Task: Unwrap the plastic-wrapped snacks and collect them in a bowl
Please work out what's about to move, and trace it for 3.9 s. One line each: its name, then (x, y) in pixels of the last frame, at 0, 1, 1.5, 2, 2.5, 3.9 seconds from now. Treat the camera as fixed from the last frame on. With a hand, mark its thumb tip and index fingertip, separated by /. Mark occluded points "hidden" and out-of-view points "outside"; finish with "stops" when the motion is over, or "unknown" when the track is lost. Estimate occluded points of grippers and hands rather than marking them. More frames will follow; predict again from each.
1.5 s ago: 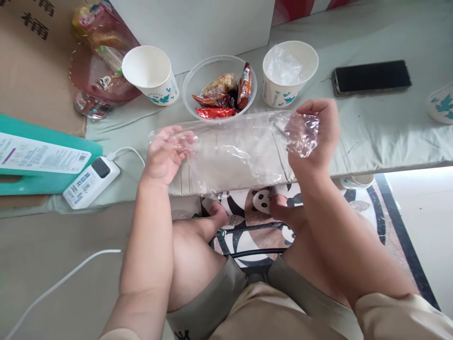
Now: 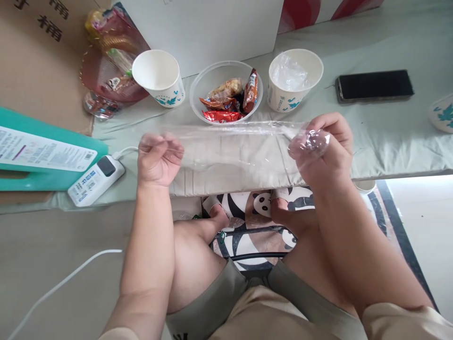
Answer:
clear plastic wrap sheet: (237, 146) (235, 158) (241, 151) (236, 149) (241, 153) (235, 155)
left hand: (173, 141)/(159, 143) (177, 134)/(178, 142) (188, 142)/(178, 132) (183, 142)/(176, 147) unknown
right hand: (305, 126)/(305, 136) (295, 125)/(292, 130) (285, 137)/(288, 120) (287, 137)/(290, 121) (286, 141)/(293, 124) (254, 163)/(249, 161)

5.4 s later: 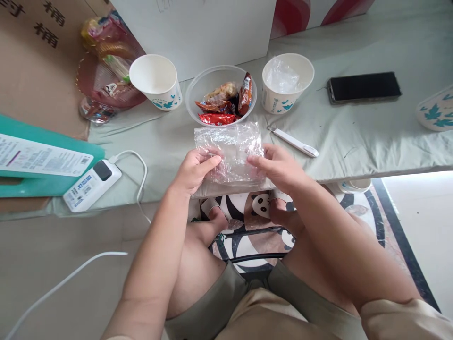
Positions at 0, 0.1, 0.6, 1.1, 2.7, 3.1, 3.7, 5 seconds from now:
clear plastic wrap sheet: (230, 153) (231, 158) (236, 165) (239, 160) (281, 55) (306, 69) (289, 79) hidden
left hand: (227, 161)/(221, 159) (226, 161)/(221, 158) (212, 154)/(214, 160) (203, 148)/(201, 148) (262, 85)/(273, 72) (311, 56)/(310, 59) (284, 87)/(291, 81) (131, 148)/(124, 151)
right hand: (243, 158)/(248, 156) (242, 162)/(249, 164) (259, 147)/(258, 159) (250, 162)/(260, 163) (263, 145)/(258, 144) (256, 139)/(249, 139) (248, 135)/(241, 135) (124, 139)/(112, 142)

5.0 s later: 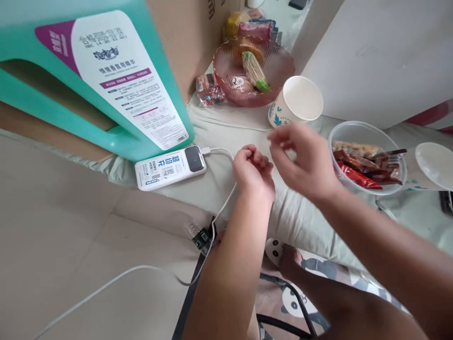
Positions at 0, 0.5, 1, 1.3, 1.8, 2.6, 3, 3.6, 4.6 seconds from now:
clear plastic wrap sheet: (255, 72) (249, 62) (265, 50) (319, 182) (375, 196) (390, 213) (357, 204) (385, 214) (370, 211)
green-edged wafer packet: (256, 71) (250, 62) (286, 121) (323, 181) (387, 197) (398, 214) (362, 206) (391, 214) (375, 211)
green-edged wafer packet: (252, 74) (246, 62) (284, 122) (325, 185) (413, 207) (435, 228) (387, 218) (412, 225) (393, 222)
plastic-wrapped brown and blue snack: (239, 84) (239, 84) (303, 39) (289, 204) (289, 201) (288, 165) stops
white utility knife: (405, 228) (405, 228) (405, 228) (405, 228) (405, 228) (405, 228) (392, 218) (399, 253) (390, 241)
left hand: (254, 151)/(251, 152) (257, 148)/(254, 149) (252, 147)/(248, 149) (236, 140)/(235, 147) (289, 216)/(295, 200) (405, 238)/(360, 203) (370, 216)/(330, 181) (373, 243)/(357, 213) (348, 231)/(362, 222)
right hand: (275, 145)/(266, 143) (248, 96)/(246, 87) (276, 86)/(284, 37) (289, 221)/(294, 191) (351, 232)/(351, 197) (388, 239)/(386, 205) (390, 217)/(392, 217) (402, 241)/(377, 238) (396, 233)/(388, 234)

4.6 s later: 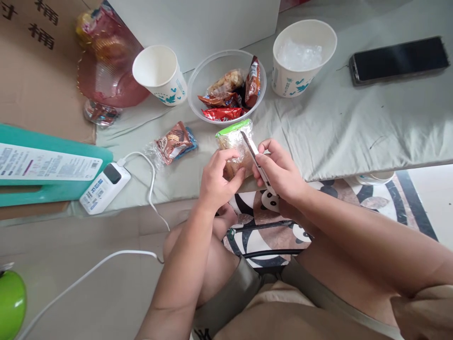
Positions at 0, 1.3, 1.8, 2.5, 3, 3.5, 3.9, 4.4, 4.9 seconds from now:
clear plastic wrap sheet: (236, 146) (235, 150) (242, 164) (238, 148) (243, 173) (239, 177) (227, 186) (228, 184) (253, 171)
green-edged wafer packet: (236, 144) (234, 148) (240, 163) (239, 146) (242, 159) (240, 161) (233, 166) (243, 158) (310, 90)
green-edged wafer packet: (236, 149) (234, 153) (239, 168) (239, 154) (243, 168) (242, 169) (235, 172) (241, 166) (299, 96)
white utility knife: (258, 162) (301, 133) stops
left hand: (241, 169)/(238, 158) (246, 161)/(221, 142) (220, 156)/(222, 156) (201, 148)/(198, 147) (213, 181)/(217, 195) (221, 171)/(226, 164) (196, 158)/(202, 155) (212, 172)/(198, 164) (227, 161)/(218, 159)
right hand: (250, 155)/(258, 157) (254, 177)/(246, 158) (265, 168)/(256, 174) (272, 147)/(266, 129) (264, 175)/(273, 181) (255, 170)/(238, 157) (244, 172)/(231, 153) (249, 167)/(234, 149) (286, 107)/(272, 94)

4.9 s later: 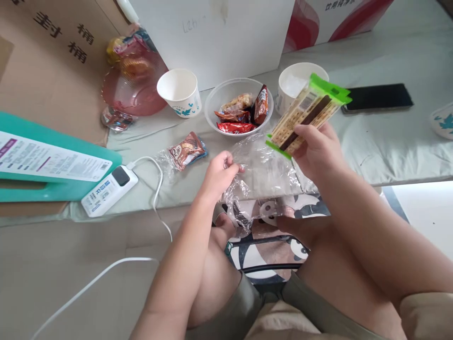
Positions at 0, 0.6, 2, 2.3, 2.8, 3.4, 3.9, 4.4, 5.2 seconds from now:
clear plastic wrap sheet: (260, 179) (268, 181) (267, 176) (270, 176) (271, 176) (269, 177) (266, 176) (262, 178) (262, 181)
green-edged wafer packet: (311, 113) hidden (236, 98) (241, 99) (239, 89) stops
green-edged wafer packet: (303, 117) hidden (234, 46) (249, 71) (246, 57) (221, 86) (211, 104) (212, 97) (212, 97)
left hand: (236, 169)/(228, 166) (244, 168)/(235, 169) (243, 169)/(233, 170) (244, 168)/(234, 170) (244, 169)/(235, 171) (246, 169)/(236, 171) (246, 169)/(235, 170) (241, 170)/(231, 170) (227, 162)/(226, 158)

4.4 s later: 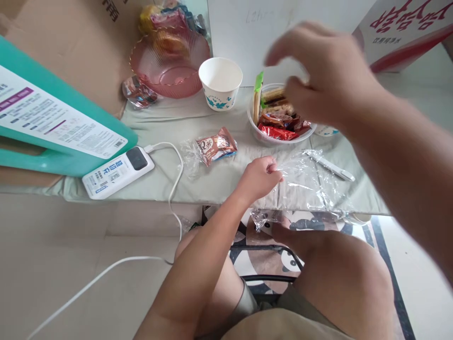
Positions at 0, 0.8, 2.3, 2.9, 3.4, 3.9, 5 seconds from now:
clear plastic wrap sheet: (303, 189) (294, 191) (306, 175) (307, 172) (312, 172) (303, 171) (306, 175)
left hand: (276, 176)/(268, 174) (261, 165)/(262, 161) (257, 132)/(258, 149) (256, 131)/(250, 144) (260, 157)/(249, 153) (272, 146)/(240, 149) (271, 146)/(249, 144)
right hand: (297, 94)/(261, 80) (326, 167)/(327, 167) (360, 158)/(356, 152) (359, 157)/(358, 163) (374, 159)/(371, 161) (337, 173)/(345, 175) unknown

